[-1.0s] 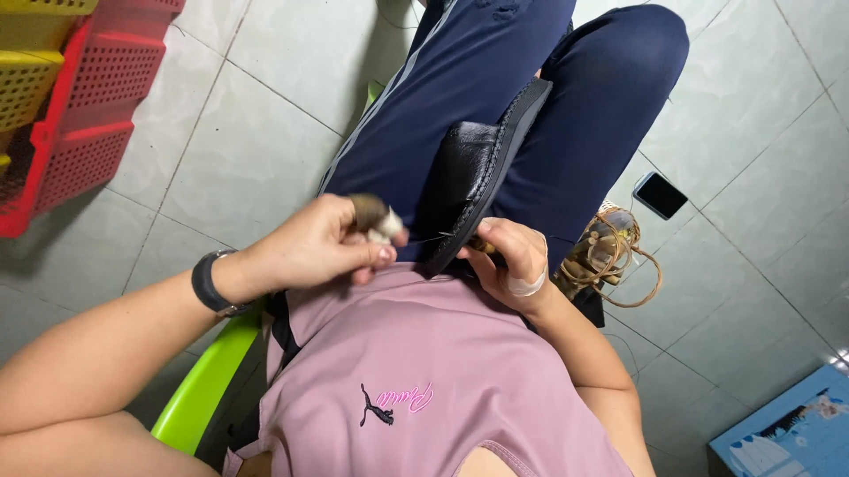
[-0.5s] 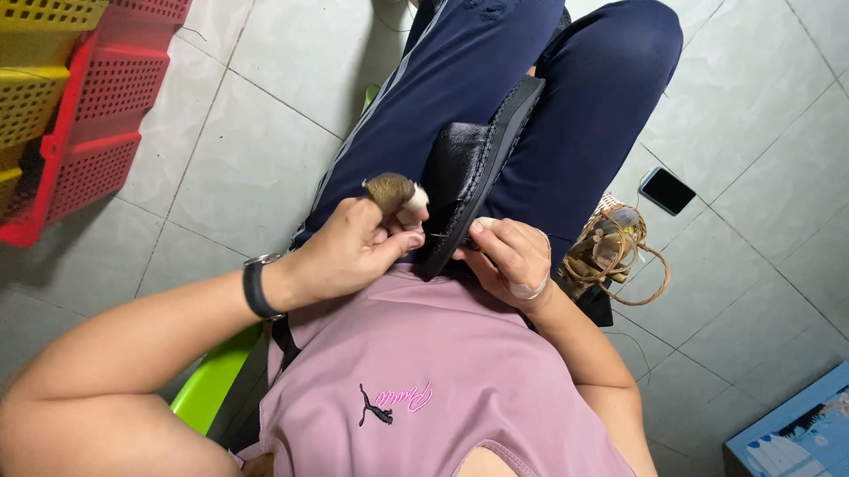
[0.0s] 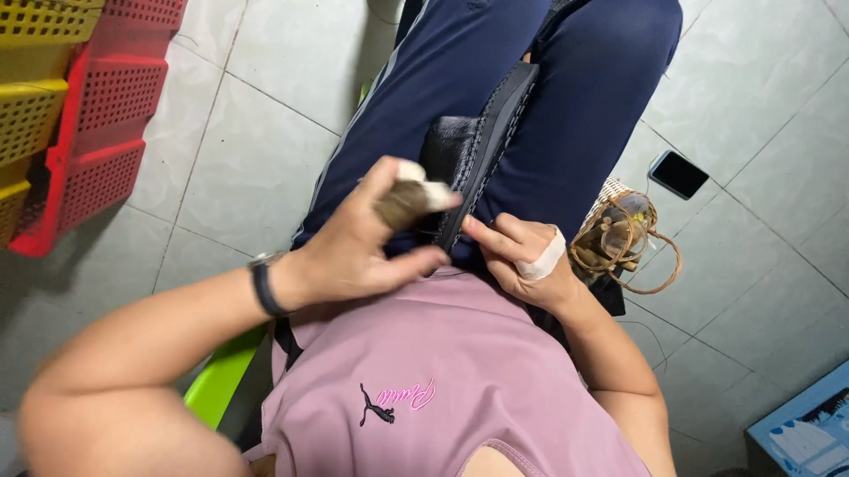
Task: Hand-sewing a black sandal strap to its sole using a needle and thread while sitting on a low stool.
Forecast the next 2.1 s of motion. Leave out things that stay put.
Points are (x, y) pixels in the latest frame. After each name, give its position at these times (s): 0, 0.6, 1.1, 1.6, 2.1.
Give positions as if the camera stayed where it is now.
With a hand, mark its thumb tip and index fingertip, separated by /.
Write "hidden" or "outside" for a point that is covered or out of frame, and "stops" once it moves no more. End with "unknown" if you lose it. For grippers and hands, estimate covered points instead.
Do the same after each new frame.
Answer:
black sandal: (475, 156) (485, 157) (497, 169) (524, 169) (532, 161)
wooden-handled sewing awl: (494, 246) (526, 253) (803, 402) (574, 264) (563, 254)
left hand: (448, 263)/(453, 195) (476, 263)/(500, 198) (496, 285)/(522, 199) (506, 280)/(532, 200) (512, 278)/(550, 223)
right hand: (488, 246)/(466, 220) (530, 247)/(514, 225) outside (541, 252)/(552, 230) (523, 247)/(569, 202)

